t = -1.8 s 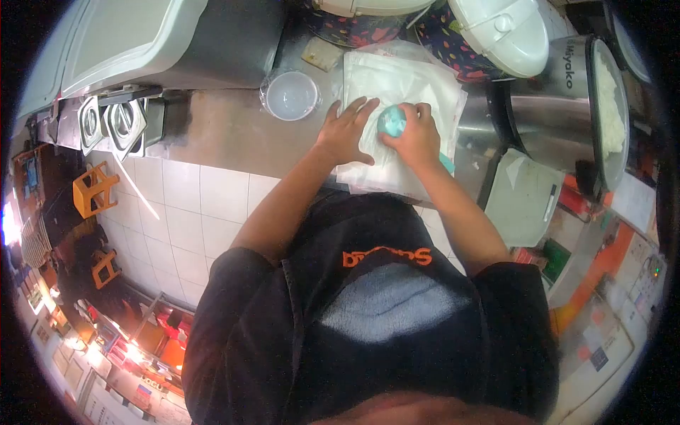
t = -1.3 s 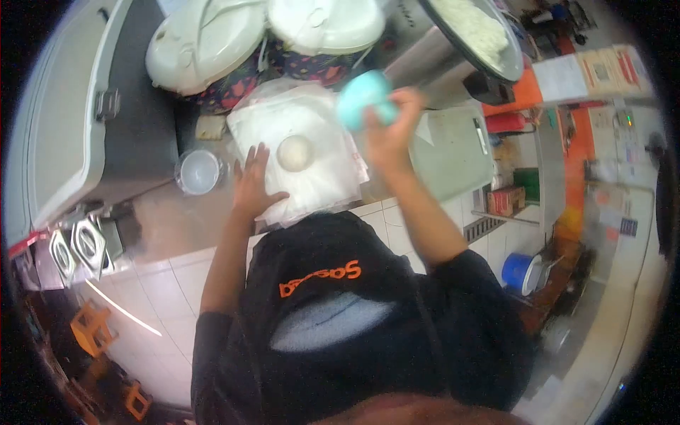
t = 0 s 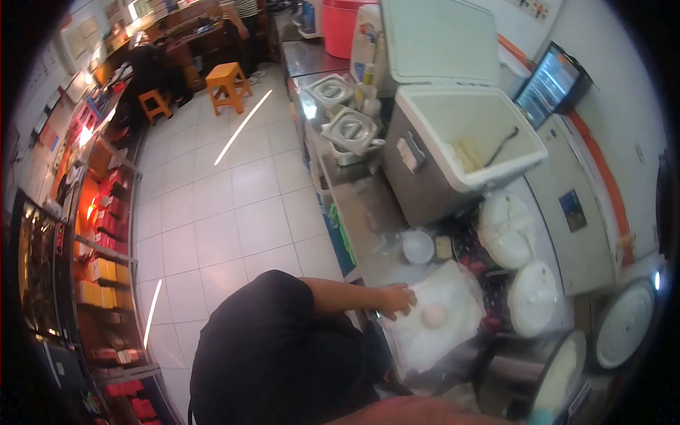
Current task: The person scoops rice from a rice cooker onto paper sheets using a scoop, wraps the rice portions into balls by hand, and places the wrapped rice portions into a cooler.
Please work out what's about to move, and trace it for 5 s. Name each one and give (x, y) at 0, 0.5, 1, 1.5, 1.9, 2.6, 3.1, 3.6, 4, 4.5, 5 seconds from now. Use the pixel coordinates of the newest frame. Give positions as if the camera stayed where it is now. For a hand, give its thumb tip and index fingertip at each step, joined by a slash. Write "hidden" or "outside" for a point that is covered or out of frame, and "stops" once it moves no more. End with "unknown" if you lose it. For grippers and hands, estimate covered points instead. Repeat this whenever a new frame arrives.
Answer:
left hand: (391, 321)/(400, 318) (399, 320)/(408, 310) (401, 339)/(411, 330) (400, 351)/(407, 335) (391, 345)/(401, 327) (400, 332)/(401, 329) (412, 318)/(411, 315) (412, 299)/(414, 298) (420, 319)/(431, 320) (416, 325)/(430, 326) (418, 315)/(420, 310)
right hand: (523, 423)/outside outside outside outside outside (418, 355)/(428, 351) (424, 351)/(428, 345) (439, 351)/(438, 350) (458, 319)/(463, 315) (432, 328)/(434, 330) (435, 334)/(438, 332)

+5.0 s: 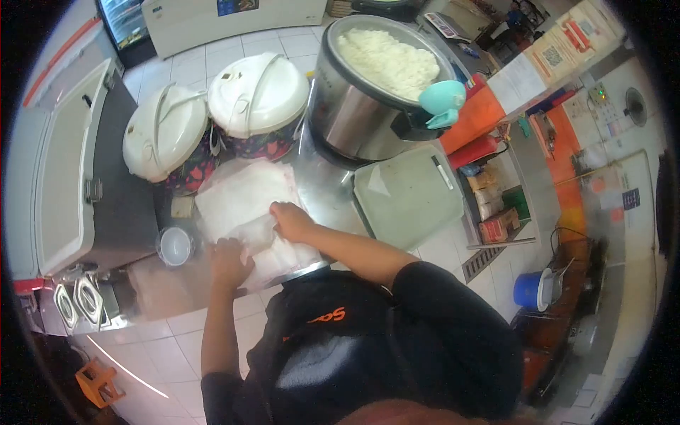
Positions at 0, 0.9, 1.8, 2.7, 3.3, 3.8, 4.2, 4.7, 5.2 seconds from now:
teal rice scoop: (442, 101) (442, 101) (442, 101) (442, 101) (442, 101) (442, 101) (442, 101) (433, 87) (364, 33)
rice ball: (258, 234) (256, 238) (61, 344) (96, 223) hidden hidden hidden hidden hidden
white wrapping paper sheet: (256, 234) (256, 237) (58, 343) (102, 222) hidden hidden hidden hidden hidden
grey cooler lid: (21, 197) (21, 197) (21, 197) (32, 249) (34, 155) (59, 167) stops
right hand: (276, 227)/(275, 222) (271, 228)/(267, 220) (66, 338)/(60, 324) (91, 228)/(94, 214) (90, 169)/(85, 143) (482, 45)/(483, 44) outside outside outside

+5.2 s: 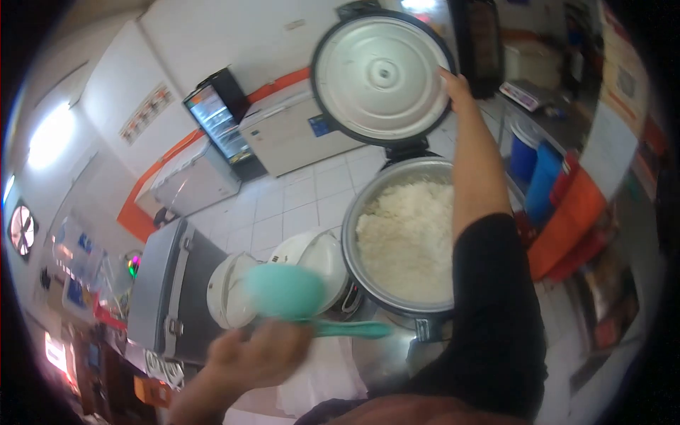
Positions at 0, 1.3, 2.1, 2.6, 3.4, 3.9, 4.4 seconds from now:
teal rice scoop: (289, 294) (239, 367) (307, 376) (305, 378) (305, 378) (305, 378) hidden
rice cooker lid: (382, 76) (353, 294) (310, 335) (327, 313) (351, 282) (308, 304) (123, 422)
left hand: (288, 335)/(292, 326) (237, 388)/(233, 378) (304, 390)/(296, 378) unknown
right hand: (438, 67)/(450, 74) (497, 264)/(475, 235) (401, 279)/(398, 246) unknown

